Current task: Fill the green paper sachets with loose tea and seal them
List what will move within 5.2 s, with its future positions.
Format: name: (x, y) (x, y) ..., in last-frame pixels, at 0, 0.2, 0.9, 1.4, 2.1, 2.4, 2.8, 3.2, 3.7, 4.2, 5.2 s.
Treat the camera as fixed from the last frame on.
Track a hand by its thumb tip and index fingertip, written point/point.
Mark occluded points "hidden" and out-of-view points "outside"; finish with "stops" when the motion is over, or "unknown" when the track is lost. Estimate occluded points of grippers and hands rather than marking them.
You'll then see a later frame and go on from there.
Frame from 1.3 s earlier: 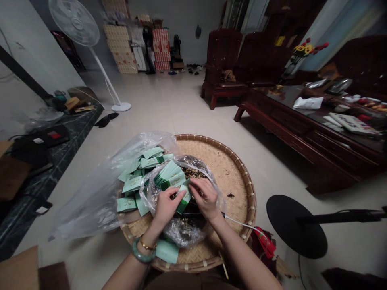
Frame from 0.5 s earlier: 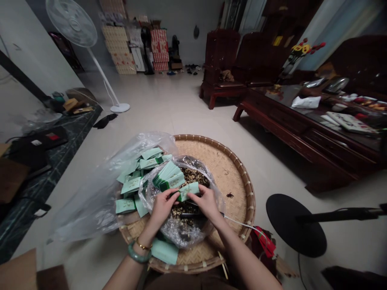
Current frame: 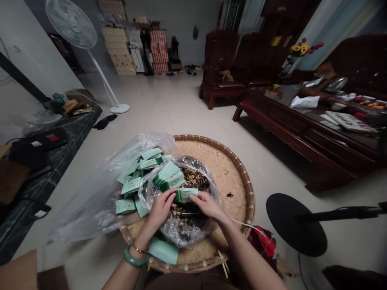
green paper sachet: (187, 195) (184, 193) (174, 189) (173, 191) (176, 187) (168, 178) (172, 187) stops
left hand: (174, 193)/(177, 188) (174, 195)/(173, 180) (179, 194)/(175, 182) (178, 196)/(174, 184) (181, 191)/(175, 181) (175, 182)/(168, 175) (177, 190)/(170, 179) (179, 192)/(170, 181) (182, 192)/(175, 181) (183, 193)/(175, 181) (181, 191)/(178, 178)
right hand: (188, 196)/(183, 199) (189, 194)/(183, 197) (198, 194)/(191, 178) (193, 184)/(188, 175) (190, 192)/(184, 179) (190, 180)/(183, 169) (182, 191)/(182, 179) (187, 187)/(184, 181) (196, 181)/(188, 176) (186, 186)/(174, 178) (182, 180)/(172, 177)

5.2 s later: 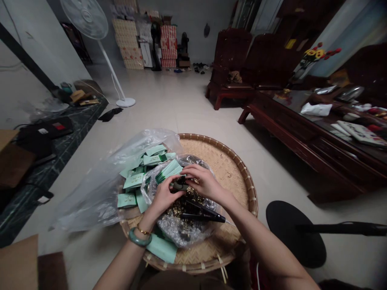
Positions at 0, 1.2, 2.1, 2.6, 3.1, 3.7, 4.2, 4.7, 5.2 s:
green paper sachet: (178, 186) (178, 188) (171, 188) (176, 184) (174, 187) (179, 189) (181, 187) (182, 185) (186, 193)
left hand: (184, 190)/(181, 178) (177, 184)/(180, 184) (178, 196)/(177, 184) (175, 182)/(176, 185) (177, 192)/(176, 184) (176, 189)/(177, 190) (182, 185)/(180, 187) (181, 188)/(181, 173) (192, 194)/(189, 185)
right hand: (187, 180)/(177, 176) (186, 186)/(177, 181) (179, 189)/(177, 186) (181, 189)/(178, 192) (184, 190)/(181, 190) (180, 185)/(179, 186) (187, 187)/(186, 189) (191, 186)/(191, 188) (189, 181)/(191, 181)

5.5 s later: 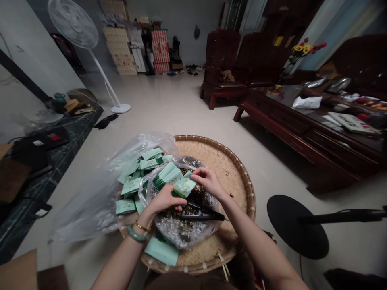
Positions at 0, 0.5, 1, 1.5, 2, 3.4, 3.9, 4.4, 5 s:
green paper sachet: (183, 188) (184, 193) (183, 197) (175, 181) (180, 201) (182, 195) stops
black handheld heat sealer: (202, 213) (202, 213) (202, 213) (202, 213) (198, 207) (197, 188) (210, 183) (200, 185) (200, 186)
left hand: (188, 203)/(185, 198) (188, 206)/(185, 202) (189, 197)/(188, 195) (184, 188)/(183, 183) (188, 205)/(188, 200) (192, 201)/(190, 198) stops
right hand: (190, 177)/(192, 178) (183, 180)/(193, 186) (181, 182)/(192, 188) (191, 190)/(189, 191) (190, 212)/(187, 201) (195, 196)/(193, 185) (202, 184)/(199, 179) (196, 193)/(196, 183) (196, 191)/(198, 185)

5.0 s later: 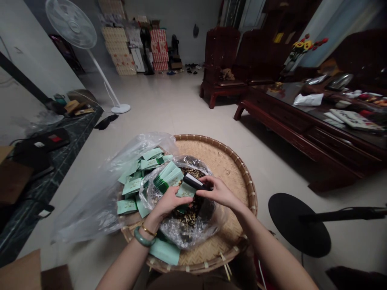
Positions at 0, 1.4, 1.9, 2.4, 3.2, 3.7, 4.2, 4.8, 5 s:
green paper sachet: hidden hidden hidden hidden (179, 188) (185, 188) (188, 189) (187, 193) (183, 192)
black handheld heat sealer: (201, 186) (200, 208) stops
left hand: (195, 200)/(191, 200) (186, 184)/(189, 193) (182, 184)/(181, 191) (173, 182)/(174, 175) (176, 183)/(176, 185) (180, 186)/(180, 188) (181, 186)/(183, 188) (185, 200)/(189, 183) (181, 197)/(187, 183)
right hand: (197, 191)/(199, 185) (188, 189)/(192, 181) (195, 182)/(194, 174) (197, 185)/(196, 182) (189, 182)/(186, 169) (188, 183)/(192, 187) (189, 186)/(192, 191) (190, 186)/(184, 193) (186, 186)/(183, 196)

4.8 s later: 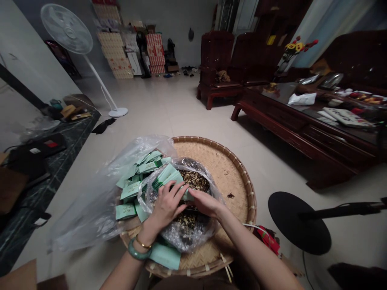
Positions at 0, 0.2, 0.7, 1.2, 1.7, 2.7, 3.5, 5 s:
green paper sachet: (185, 195) (181, 194) (177, 191) (177, 189) (176, 189) (173, 189) (172, 191) (170, 189)
left hand: (184, 203)/(187, 185) (180, 200)/(186, 185) (179, 194)/(177, 184) (178, 194)/(176, 184) (178, 193)/(175, 183) (176, 192)/(173, 183) (177, 193)/(173, 183) (172, 191)/(167, 182)
right hand: (188, 188)/(182, 195) (184, 188)/(181, 199) (195, 184)/(185, 174) (190, 190)/(181, 169) (189, 190)/(181, 178) (194, 168)/(188, 173) (188, 166)/(175, 170) (186, 187)/(181, 184)

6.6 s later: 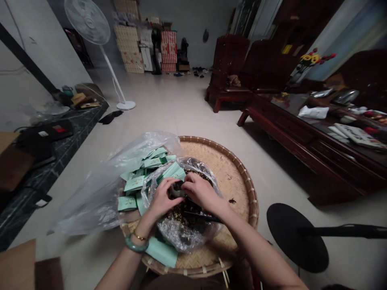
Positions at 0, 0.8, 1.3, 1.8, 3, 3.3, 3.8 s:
green paper sachet: (176, 191) (174, 192) (183, 195) (180, 191) (185, 193) (186, 202) (184, 196)
left hand: (182, 197)/(180, 181) (165, 196)/(175, 192) (180, 200)/(182, 196) (187, 198)/(185, 192) (186, 187)/(185, 184) (188, 187)/(185, 191) (185, 185)/(184, 185)
right hand: (185, 190)/(183, 192) (200, 188)/(196, 193) (188, 193)/(189, 194) (190, 183)/(190, 178) (185, 189)/(191, 187) (189, 185)/(194, 187) (187, 190)/(191, 188)

